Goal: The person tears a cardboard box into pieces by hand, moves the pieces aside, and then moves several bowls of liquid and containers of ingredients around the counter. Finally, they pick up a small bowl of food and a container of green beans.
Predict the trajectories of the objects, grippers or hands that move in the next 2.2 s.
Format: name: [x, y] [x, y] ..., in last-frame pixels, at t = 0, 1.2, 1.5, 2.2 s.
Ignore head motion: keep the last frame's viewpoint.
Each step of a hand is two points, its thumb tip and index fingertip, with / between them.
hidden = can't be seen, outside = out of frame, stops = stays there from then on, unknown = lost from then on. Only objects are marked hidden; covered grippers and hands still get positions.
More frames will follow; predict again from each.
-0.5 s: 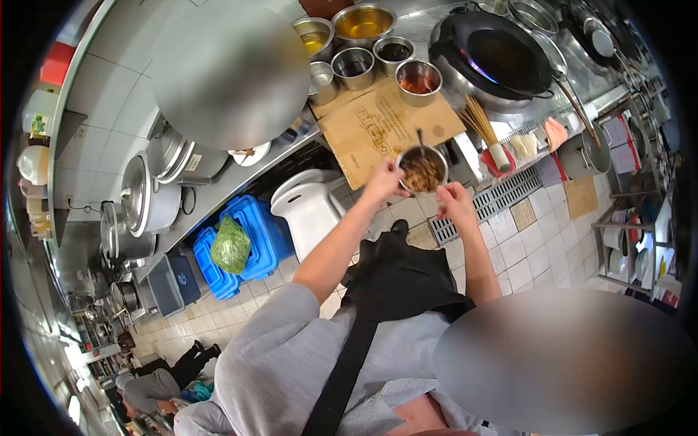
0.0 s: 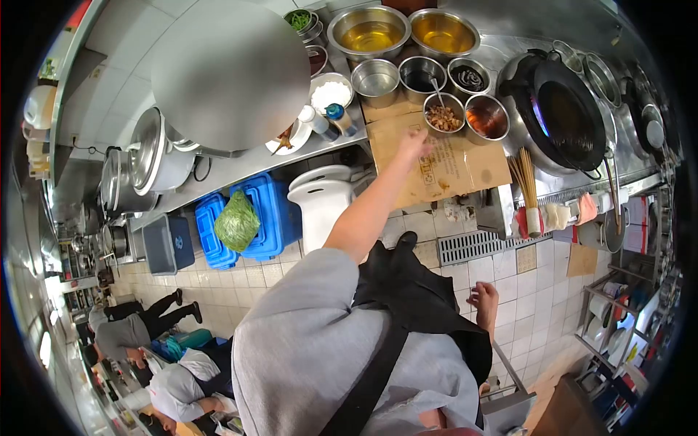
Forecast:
left hand: [424, 131]/[417, 133] [371, 103]/[367, 98] [287, 26]/[287, 31] [285, 24]/[289, 26]
right hand: [479, 283]/[476, 283] [484, 298]/[481, 297] [461, 194]/[459, 193] [317, 18]/[318, 22]

